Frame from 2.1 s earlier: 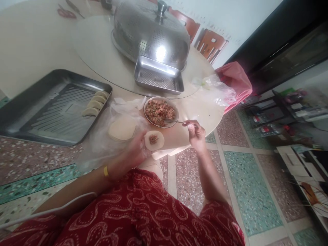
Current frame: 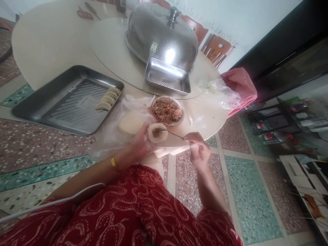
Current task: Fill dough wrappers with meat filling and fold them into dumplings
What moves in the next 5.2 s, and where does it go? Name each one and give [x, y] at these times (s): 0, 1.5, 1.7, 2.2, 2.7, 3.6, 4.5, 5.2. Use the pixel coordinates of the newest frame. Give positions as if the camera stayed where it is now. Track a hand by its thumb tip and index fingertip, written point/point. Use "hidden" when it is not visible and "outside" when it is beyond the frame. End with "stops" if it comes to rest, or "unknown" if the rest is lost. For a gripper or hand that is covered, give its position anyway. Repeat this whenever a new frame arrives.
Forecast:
metal spoon: [174, 135] [183, 123] [184, 121] [183, 120] [179, 130] [179, 133] [181, 121] [182, 121]
left hand: [150, 123]/[162, 122] [156, 127]/[165, 128] [156, 126]/[165, 127] [157, 124]/[167, 125] [155, 126]/[166, 127] [153, 129]/[162, 131] [151, 126]/[160, 127] [152, 127]/[161, 126]
right hand: [190, 143]/[185, 141] [192, 126]/[188, 126] [195, 124]/[190, 125] [197, 118]/[190, 121] [193, 134]/[188, 134] [190, 132]/[187, 133] [191, 127]/[188, 125] [191, 130]/[189, 128]

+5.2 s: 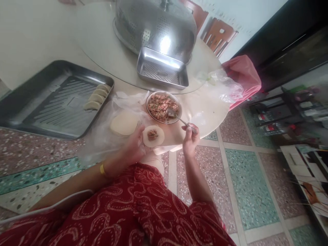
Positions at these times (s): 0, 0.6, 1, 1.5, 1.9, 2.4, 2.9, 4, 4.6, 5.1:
round dough wrapper with meat filling: [153, 136] [157, 138] [164, 149] [163, 144] [165, 142] [163, 139] [161, 143] [165, 142] [165, 141] [162, 139]
left hand: [146, 126]/[157, 125] [151, 126]/[164, 125] [159, 135]/[169, 137] [155, 133]/[166, 133] [156, 130]/[166, 129] [153, 126]/[169, 129] [151, 127]/[167, 131] [155, 125]/[171, 127] [152, 124]/[173, 129] [152, 122]/[169, 126]
right hand: [189, 128]/[187, 125] [189, 119]/[184, 120] [173, 140]/[168, 140] [205, 129]/[199, 125] [205, 119]/[197, 117] [209, 140]/[195, 129] [182, 141]/[167, 129] [214, 123]/[204, 116] [218, 128]/[204, 119] [192, 150]/[178, 139]

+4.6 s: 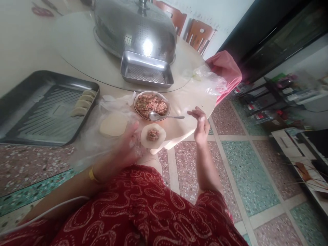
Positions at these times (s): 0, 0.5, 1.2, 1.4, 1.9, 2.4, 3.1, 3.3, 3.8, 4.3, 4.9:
round dough wrapper with meat filling: [153, 136] [149, 134] [146, 129] [149, 129] [150, 128] [146, 128] [147, 125] [151, 128] [155, 131] [144, 133] [147, 126]
left hand: [139, 121]/[159, 124] [137, 119]/[154, 121] [128, 117]/[140, 116] [133, 116]/[147, 117] [134, 114]/[150, 116] [134, 114]/[148, 118] [132, 112]/[151, 113] [137, 115]/[151, 117] [140, 116]/[159, 119] [139, 117]/[151, 126] [134, 114]/[152, 115]
right hand: [201, 118]/[188, 112] [177, 140]/[164, 132] [196, 113]/[189, 109] [194, 113]/[186, 112] [192, 131]/[179, 123] [167, 150]/[158, 136] [194, 120]/[190, 108] [195, 112]/[187, 111] [188, 120]/[178, 110] [149, 140]/[138, 128] [142, 149]/[137, 130]

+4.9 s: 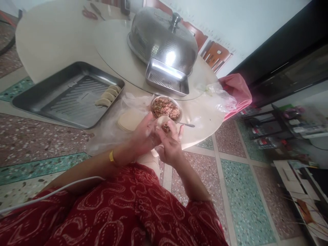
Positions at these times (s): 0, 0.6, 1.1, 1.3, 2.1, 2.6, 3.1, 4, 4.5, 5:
round dough wrapper with meat filling: [165, 126] [166, 125] [168, 126] [170, 127] [168, 128] [171, 130] [174, 139] [168, 144] [167, 143] [171, 146]
left hand: [155, 113]/[172, 117] [154, 110]/[176, 113] [157, 110]/[174, 114] [155, 111]/[179, 118] [153, 111]/[178, 118] [157, 109]/[180, 119] [166, 119]/[189, 133] unknown
right hand: [156, 146]/[156, 128] [160, 156]/[158, 139] [185, 155]/[170, 147] [180, 153]/[167, 146] [165, 159]/[161, 149] [174, 159]/[171, 151] [177, 147]/[181, 144] [165, 152]/[163, 157] [168, 150]/[167, 151] [171, 147]/[174, 143]

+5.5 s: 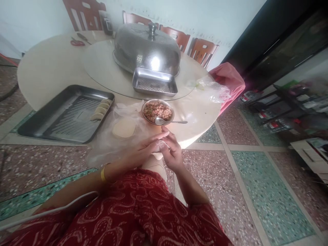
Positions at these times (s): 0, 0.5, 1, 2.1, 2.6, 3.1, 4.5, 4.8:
round dough wrapper with meat filling: [161, 143] [157, 142] [150, 141] [148, 142] [145, 144] [144, 144] [141, 142] [141, 140]
left hand: [159, 143]/[166, 138] [155, 142]/[154, 144] [148, 140]/[148, 143] [143, 142]/[142, 145] [140, 142]/[140, 146] [138, 144]/[143, 145] [140, 145]/[142, 142] [143, 141]/[146, 137]
right hand: [160, 144]/[155, 139] [164, 142]/[159, 139] [153, 146]/[148, 145] [154, 143]/[150, 139] [146, 150]/[142, 146] [146, 147]/[144, 144] [147, 145]/[143, 141] [149, 141]/[140, 133]

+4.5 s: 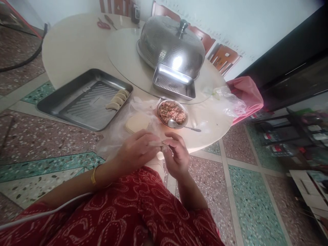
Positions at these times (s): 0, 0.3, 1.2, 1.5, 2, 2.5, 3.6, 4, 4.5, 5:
round dough wrapper with meat filling: [158, 144] [160, 143] [166, 143] stops
left hand: [157, 147]/[159, 144] [162, 143]/[164, 139] [165, 143]/[163, 140] [163, 141]/[163, 139] [166, 145]/[165, 143] [167, 145]/[164, 141] [165, 142]/[165, 141] [165, 143]/[165, 140] [167, 144]/[167, 142] [168, 143]/[166, 140]
right hand: [164, 148]/[162, 144] [170, 146]/[162, 135] [175, 147]/[172, 145] [172, 147]/[170, 142] [174, 142]/[172, 142] [172, 143]/[168, 142] [173, 145]/[172, 146] [172, 143]/[172, 144] [173, 142]/[172, 143] [173, 146]/[167, 141]

